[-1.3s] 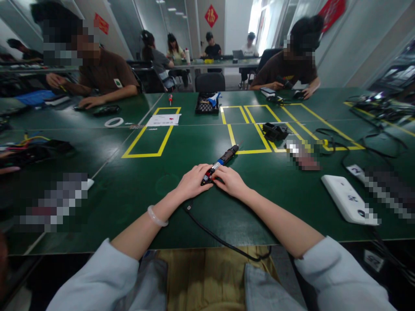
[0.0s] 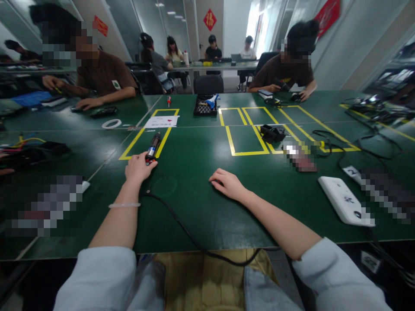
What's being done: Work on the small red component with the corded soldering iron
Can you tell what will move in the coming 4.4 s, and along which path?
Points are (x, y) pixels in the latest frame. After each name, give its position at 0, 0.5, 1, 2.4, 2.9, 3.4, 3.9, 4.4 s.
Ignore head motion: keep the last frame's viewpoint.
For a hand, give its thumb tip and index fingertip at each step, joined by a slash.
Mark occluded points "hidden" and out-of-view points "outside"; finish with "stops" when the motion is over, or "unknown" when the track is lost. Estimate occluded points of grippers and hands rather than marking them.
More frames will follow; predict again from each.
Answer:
black and blue corded soldering iron: (153, 148) (143, 148) (142, 150) (142, 150) (142, 150) (142, 150) (142, 152) (151, 152)
small red component: (154, 160) (145, 160) (147, 155) (209, 180) stops
left hand: (157, 161)/(149, 153) (149, 162)/(141, 156) (153, 157)/(151, 157) (209, 185)/(211, 177) (208, 181)/(209, 179) (155, 160)/(145, 152) (152, 164)/(142, 159) (160, 166)/(152, 160)

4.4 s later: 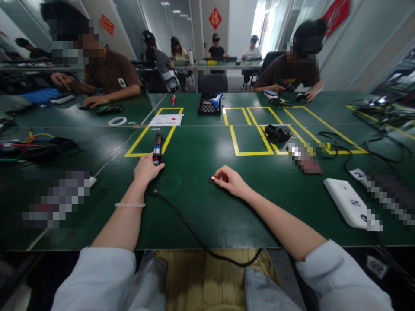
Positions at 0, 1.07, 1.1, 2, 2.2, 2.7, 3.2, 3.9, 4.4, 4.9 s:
black and blue corded soldering iron: (158, 149) (218, 166) (219, 166) (217, 161) (204, 154) (157, 144) (147, 144) (145, 147) stops
small red component: (214, 178) (213, 180) (213, 180) (207, 176) (195, 169) (154, 157) (144, 157) (178, 165) (207, 172) (214, 180)
left hand: (164, 164)/(156, 157) (210, 187)/(215, 168) (210, 187)/(215, 168) (210, 179)/(210, 164) (197, 171)/(195, 158) (159, 158)/(150, 152) (150, 158)/(143, 150) (149, 154)/(147, 153) (207, 174)/(209, 172) (214, 184)/(216, 176)

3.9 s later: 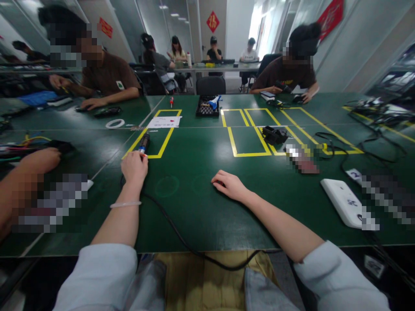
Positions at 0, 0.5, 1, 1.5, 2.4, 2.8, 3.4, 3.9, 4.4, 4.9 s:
black and blue corded soldering iron: (143, 147) (143, 147) (143, 147) (143, 147) (143, 147) (143, 147) (141, 150) (169, 153) (211, 164) (217, 167)
small red component: (175, 168) (204, 174) (212, 182) (215, 181) (212, 180) stops
left hand: (147, 157)/(145, 156) (205, 177)/(207, 174) (212, 186)/(214, 178) (211, 184)/(212, 178) (211, 183)/(212, 180) (168, 159)/(164, 152) (150, 164)/(139, 155) (172, 168)/(167, 156) (204, 183)/(207, 166) (209, 188)/(213, 170)

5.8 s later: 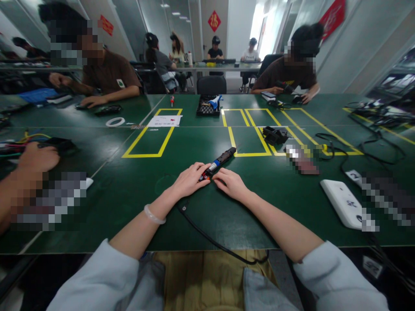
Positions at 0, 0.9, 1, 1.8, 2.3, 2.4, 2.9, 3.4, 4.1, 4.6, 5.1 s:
black and blue corded soldering iron: (218, 163) (146, 147) (145, 147) (143, 149) (143, 149) (143, 149) (143, 149) (143, 149) (143, 149) (143, 149) (164, 153)
small red component: (207, 177) (144, 159) (143, 160) (144, 159) (181, 161) (195, 165) (213, 181) stops
left hand: (209, 180)/(211, 165) (149, 159)/(141, 153) (148, 160)/(141, 153) (148, 160)/(144, 160) (180, 162)/(181, 160) (194, 169)/(197, 166) (211, 186)/(214, 177) (211, 183)/(212, 177) (211, 182)/(211, 180) (162, 158)/(154, 149) unknown

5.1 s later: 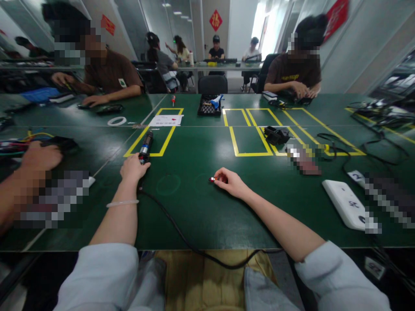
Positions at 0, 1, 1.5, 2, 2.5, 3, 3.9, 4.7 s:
black and blue corded soldering iron: (168, 152) (210, 161) (219, 166) (220, 165) (206, 155) (151, 146) (143, 146) (140, 150)
small red component: (213, 180) (214, 179) (213, 180) (212, 178) (196, 171) (149, 159) (140, 156) (214, 182)

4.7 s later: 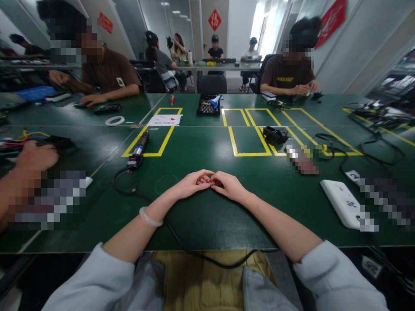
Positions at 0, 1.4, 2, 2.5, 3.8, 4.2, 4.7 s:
black and blue corded soldering iron: (139, 150) (139, 150) (140, 147) (152, 149) (218, 166) (220, 165) (212, 160)
small red component: (213, 182) (212, 179) (211, 180) (211, 181) (212, 179) (208, 177) (203, 174)
left hand: (211, 186)/(215, 176) (194, 167)/(195, 164) (147, 161)/(134, 157) (160, 163)/(151, 157) (210, 187)/(213, 169) (214, 182)/(215, 166) (205, 176)/(205, 161)

